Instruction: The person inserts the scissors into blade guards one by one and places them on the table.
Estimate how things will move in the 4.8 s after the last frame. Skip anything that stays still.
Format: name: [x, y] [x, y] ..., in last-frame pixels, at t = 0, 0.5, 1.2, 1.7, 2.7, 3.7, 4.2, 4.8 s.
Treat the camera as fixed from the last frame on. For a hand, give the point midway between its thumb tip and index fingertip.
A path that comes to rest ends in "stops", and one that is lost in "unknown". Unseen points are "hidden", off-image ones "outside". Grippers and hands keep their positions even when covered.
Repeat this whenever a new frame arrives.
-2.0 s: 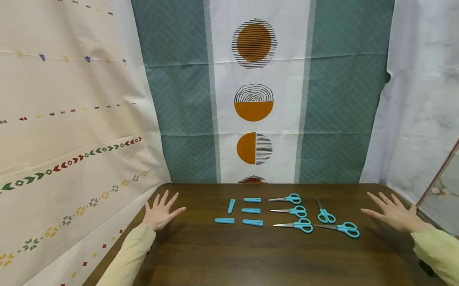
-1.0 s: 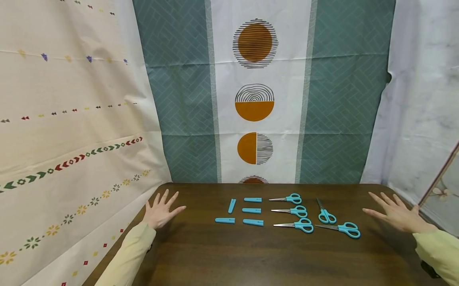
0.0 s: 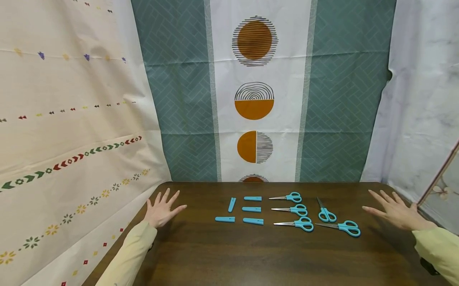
left hand: [179, 200] [191, 200] [209, 205] [220, 210] [223, 216] [223, 220] [224, 219] [224, 214]
right hand: [368, 198] [359, 198] [353, 202] [352, 205] [349, 224] [346, 228] [346, 227] [347, 224]

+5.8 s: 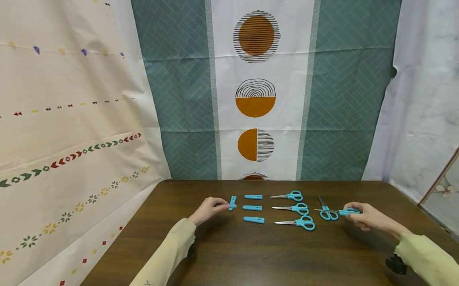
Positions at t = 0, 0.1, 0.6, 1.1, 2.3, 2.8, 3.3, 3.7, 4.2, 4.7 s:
turquoise blade guard: [227, 206] [228, 205] [235, 204] [237, 202] [247, 199] [248, 200] [250, 199] [250, 199] [253, 199] [255, 200]
turquoise-handled scissors: [341, 212] [339, 211] [330, 202] [321, 200] [297, 197] [291, 197] [289, 197] [288, 197] [285, 198] [282, 198]
left hand: [228, 207] [228, 207] [235, 206] [238, 206] [250, 202] [251, 202] [255, 201] [255, 202] [257, 202] [259, 203]
right hand: [344, 215] [341, 214] [332, 206] [323, 205] [298, 198] [293, 200] [291, 200] [290, 200] [286, 201] [283, 201]

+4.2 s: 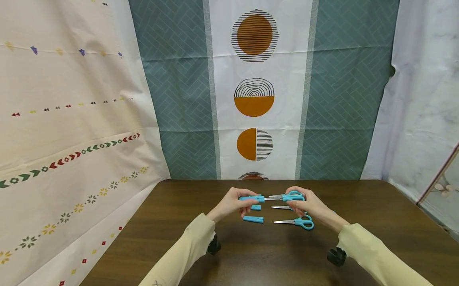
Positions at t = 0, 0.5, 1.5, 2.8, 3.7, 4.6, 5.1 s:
turquoise-handled scissors: [283, 197] [280, 198] [278, 198] [276, 196] [274, 197] [270, 198] [268, 200]
right hand: [285, 200] [281, 200] [278, 200] [277, 199] [273, 199] [270, 200] [268, 201]

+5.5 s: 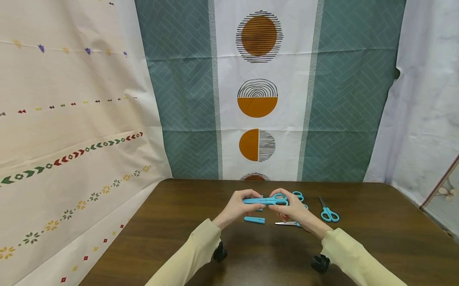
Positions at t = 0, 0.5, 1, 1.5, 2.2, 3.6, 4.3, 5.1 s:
turquoise blade guard: [256, 201] [258, 202] [255, 202] [253, 202] [247, 204] [215, 201] [205, 200] [201, 200]
turquoise-handled scissors: [268, 201] [269, 201] [267, 201] [265, 201] [259, 204] [225, 198] [214, 198] [210, 197]
left hand: [261, 204] [263, 204] [262, 204] [259, 203] [253, 206] [221, 202] [211, 201] [206, 200]
right hand: [268, 202] [268, 203] [268, 198] [268, 201] [269, 203] [317, 201] [327, 208] [327, 212]

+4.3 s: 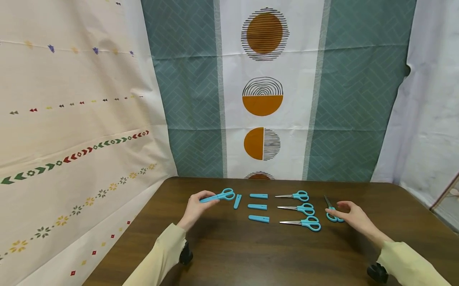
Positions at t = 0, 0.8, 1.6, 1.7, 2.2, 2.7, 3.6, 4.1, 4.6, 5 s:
turquoise blade guard: [209, 199] [206, 198] [205, 202] [205, 202] [208, 205] [210, 207] [207, 214] stops
turquoise-handled scissors: [219, 196] [216, 195] [214, 201] [214, 201] [217, 204] [217, 206] stops
left hand: [215, 199] [211, 199] [209, 204] [209, 204] [211, 207] [212, 210] [211, 213] stops
right hand: [333, 208] [332, 212] [332, 215] [332, 215] [333, 215] [332, 215] [332, 215] [331, 216] stops

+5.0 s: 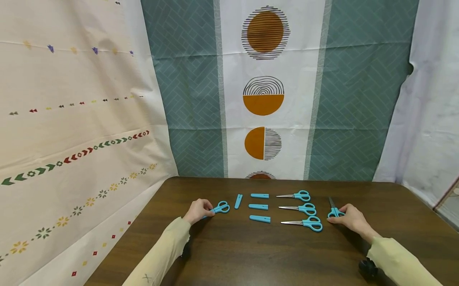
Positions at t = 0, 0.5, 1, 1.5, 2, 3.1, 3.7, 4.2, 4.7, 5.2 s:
turquoise-handled scissors: [334, 209] [335, 207] [338, 203] [339, 202] [341, 202] [340, 202] [340, 202] [339, 202] [336, 201] [330, 203]
turquoise blade guard: [238, 201] [238, 201] [238, 201] [238, 201] [238, 202] [242, 201] [241, 194] [238, 188] [240, 186] [236, 188]
left hand: [211, 213] [217, 204] [227, 201] [232, 199] [235, 199] [237, 205] [237, 197] [237, 190] stops
right hand: [332, 219] [335, 217] [332, 212] [334, 207] [336, 208] [337, 209] [336, 210] [336, 208] [334, 205] [331, 203]

